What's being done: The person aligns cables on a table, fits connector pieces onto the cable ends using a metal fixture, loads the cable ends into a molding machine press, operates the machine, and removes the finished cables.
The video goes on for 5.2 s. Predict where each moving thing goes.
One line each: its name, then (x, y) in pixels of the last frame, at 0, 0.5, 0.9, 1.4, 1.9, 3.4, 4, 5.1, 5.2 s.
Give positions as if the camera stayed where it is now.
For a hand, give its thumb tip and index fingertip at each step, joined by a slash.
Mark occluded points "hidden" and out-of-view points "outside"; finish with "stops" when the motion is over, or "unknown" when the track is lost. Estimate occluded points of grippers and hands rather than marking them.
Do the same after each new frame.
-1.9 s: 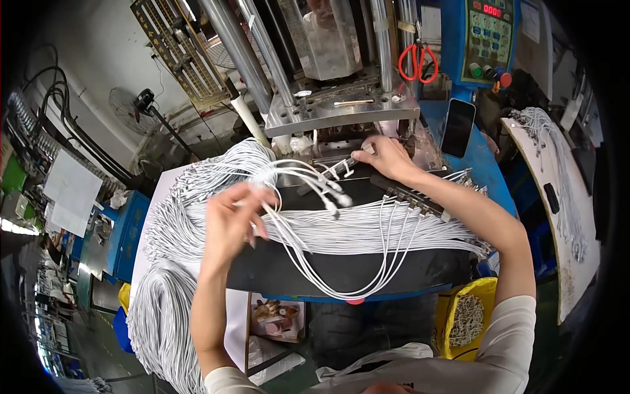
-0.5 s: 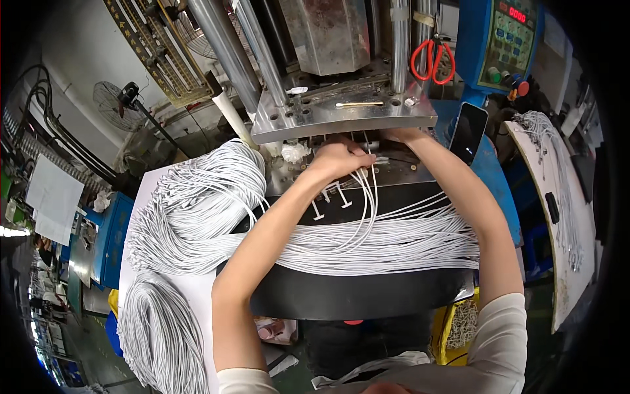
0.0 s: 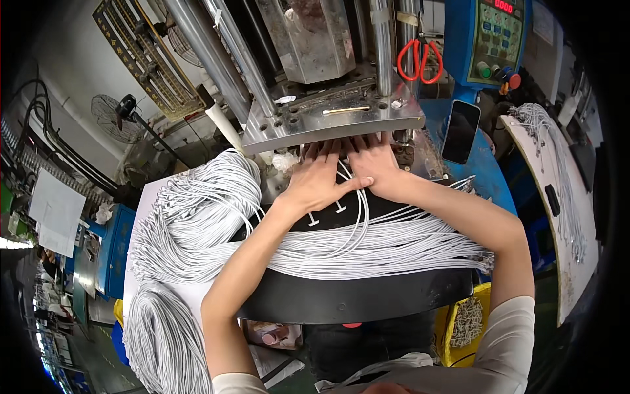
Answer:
small bunch of white cables: hidden hidden hidden hidden hidden (289, 227) (311, 231) (371, 304) (355, 302)
left hand: (367, 185)/(331, 137) (379, 225)/(364, 161) (288, 320)/(306, 336) (287, 318)/(309, 337) (355, 367)/(359, 361) (274, 245)/(270, 231) (294, 252)/(289, 232) (390, 284)/(400, 289) (370, 278)/(380, 282)
right hand: (352, 157)/(343, 133) (379, 205)/(370, 173) (428, 304)/(412, 270) (432, 311)/(413, 271) (407, 252)/(404, 192) (307, 235)/(305, 216) (352, 229)/(353, 220) (403, 238)/(396, 226) (386, 265)/(369, 250)

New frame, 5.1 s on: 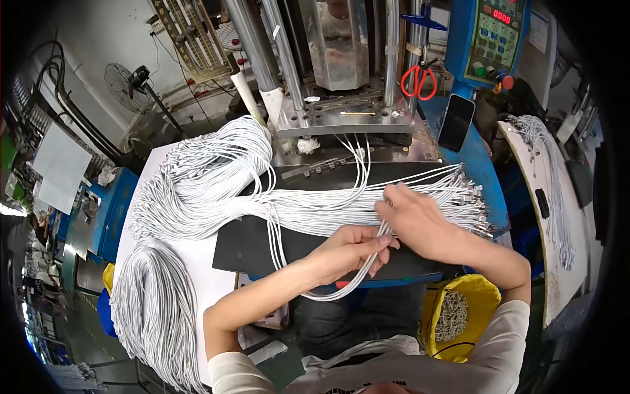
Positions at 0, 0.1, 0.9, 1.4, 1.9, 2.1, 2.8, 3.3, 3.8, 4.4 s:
metal fixture bar: (323, 165) (323, 165) (378, 187) (343, 194) (350, 205) (346, 217) (334, 228) (351, 223) (349, 217) (414, 176)
small bunch of white cables: (368, 262) (353, 259) (327, 260) (333, 266) (337, 270) (337, 271) (320, 279) (328, 283) (341, 268) (394, 221)
left hand: (388, 241)/(396, 249) (370, 236)/(378, 244) (335, 229)/(341, 236) (347, 244)/(345, 249) (347, 247)/(346, 249) (348, 254)/(347, 251) (347, 230)/(349, 241) (346, 222)/(358, 236) (342, 235)/(354, 245) (332, 185)/(328, 172)
right hand: (401, 205)/(395, 193) (385, 225)/(370, 209) (412, 195)/(411, 182) (339, 204)/(351, 215) (347, 208)/(351, 225) (348, 216)/(355, 235) (358, 240)/(357, 220) (357, 222)/(365, 215) (356, 236)/(361, 231) (411, 187)/(418, 179)

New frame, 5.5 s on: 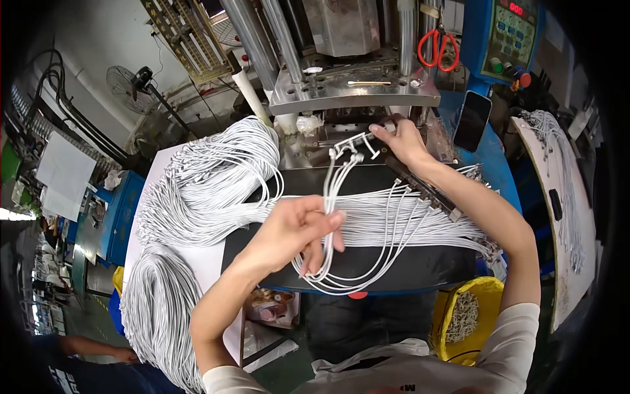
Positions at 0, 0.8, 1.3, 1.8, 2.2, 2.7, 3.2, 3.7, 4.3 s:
metal fixture bar: (421, 188) (420, 182) hidden hidden hidden (362, 128) hidden hidden hidden
metal fixture bar: (356, 139) (334, 159) stops
small bunch of white cables: (399, 231) (397, 220) (372, 174) (368, 164) (366, 168) (371, 169) stops
white plastic molding runner: (354, 147) (341, 166) stops
left hand: (343, 213)/(340, 226) (422, 223)/(416, 210) (385, 136)/(376, 139) (377, 147)/(350, 123) (381, 139)/(352, 103) (343, 350)/(345, 324) (282, 288)/(299, 310) (281, 287)/(297, 308) (295, 290)/(306, 303)
right hand: (376, 121)/(381, 122) (447, 190)/(456, 194) (392, 96)/(391, 92) (383, 137)/(375, 114) (366, 130)/(359, 104) (420, 290)/(405, 258) (430, 284)/(412, 254) (431, 288)/(419, 251) unknown

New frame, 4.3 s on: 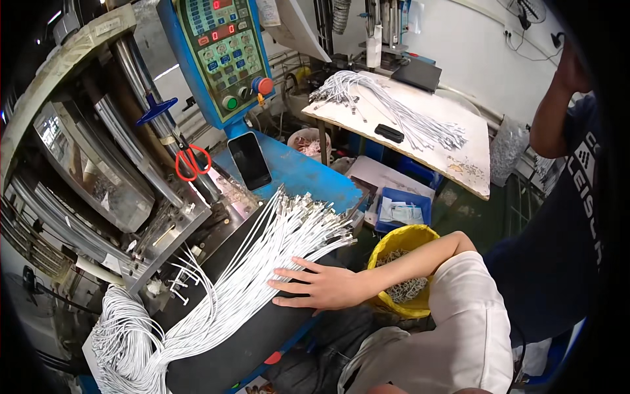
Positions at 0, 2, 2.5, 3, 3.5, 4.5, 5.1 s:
metal fixture bar: (179, 280) (179, 280) (179, 280) (214, 268) (197, 273) stops
small bunch of white cables: hidden hidden hidden hidden (182, 314) (188, 315) (193, 299)
left hand: (237, 384)/(257, 385) outside (244, 332)/(241, 314) (179, 339)/(180, 334) (174, 331)/(169, 326) (166, 343)/(162, 342) (130, 340)/(144, 353)

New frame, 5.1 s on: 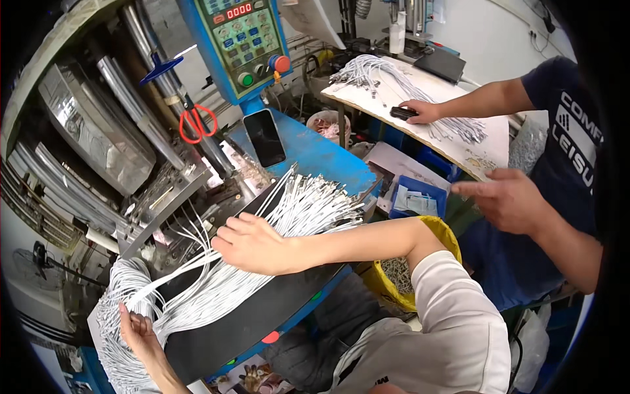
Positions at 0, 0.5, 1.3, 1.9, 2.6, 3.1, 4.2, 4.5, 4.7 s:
metal fixture bar: (198, 244) (198, 244) (198, 244) (225, 275) (226, 291) (227, 290) (255, 282) (274, 267) (276, 221)
small bunch of white cables: (187, 268) (277, 318) (257, 319) (259, 330) (253, 337) (247, 328) (279, 331) (301, 313) (278, 268)
left hand: (118, 307)/(130, 322) (270, 308)/(280, 303) (228, 300)/(235, 298) (237, 303)/(245, 304) (238, 310)/(244, 311) (228, 312)/(231, 305) (236, 304)/(245, 307) (237, 314)/(243, 313) (192, 274)/(192, 268)
right hand: (235, 254)/(229, 248) (252, 266)/(238, 262) (245, 238)/(235, 231) (216, 285)/(231, 286) (215, 296)/(240, 300) (243, 314)/(238, 297) (246, 304)/(250, 290) (266, 284)/(270, 275) (256, 227)/(255, 213)

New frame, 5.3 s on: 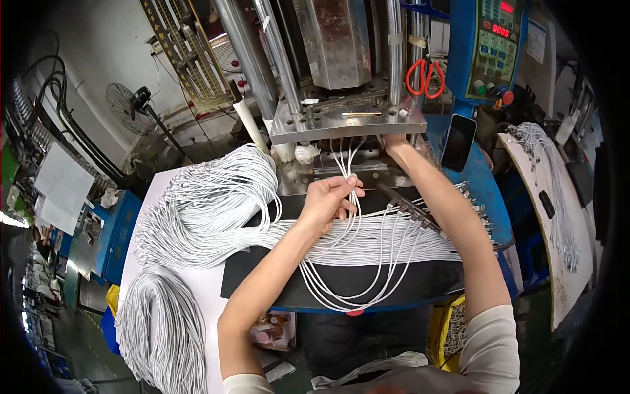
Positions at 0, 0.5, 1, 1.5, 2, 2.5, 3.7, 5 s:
metal fixture bar: (344, 175) (333, 191) (339, 193) (339, 193) (339, 193) (339, 193) (339, 193) hidden
small bunch of white cables: (350, 185) (201, 183) hidden hidden hidden hidden hidden hidden
small bunch of white cables: (394, 251) (394, 251) (404, 253) (373, 200) (376, 196) (372, 200) (455, 206) (455, 206)
left hand: (351, 177)/(358, 186) (207, 181)/(219, 190) (424, 249)/(413, 233) (402, 184)/(368, 184) (382, 167)/(352, 152) (385, 174)/(350, 136) (274, 303)/(301, 328) (388, 310)/(408, 289)
right hand: (378, 118)/(378, 114) (362, 185)/(370, 171) (430, 211)/(442, 211) (377, 124)/(376, 117) (381, 160)/(376, 142) (361, 163)/(359, 139) (411, 308)/(415, 269) (333, 193)/(328, 196)

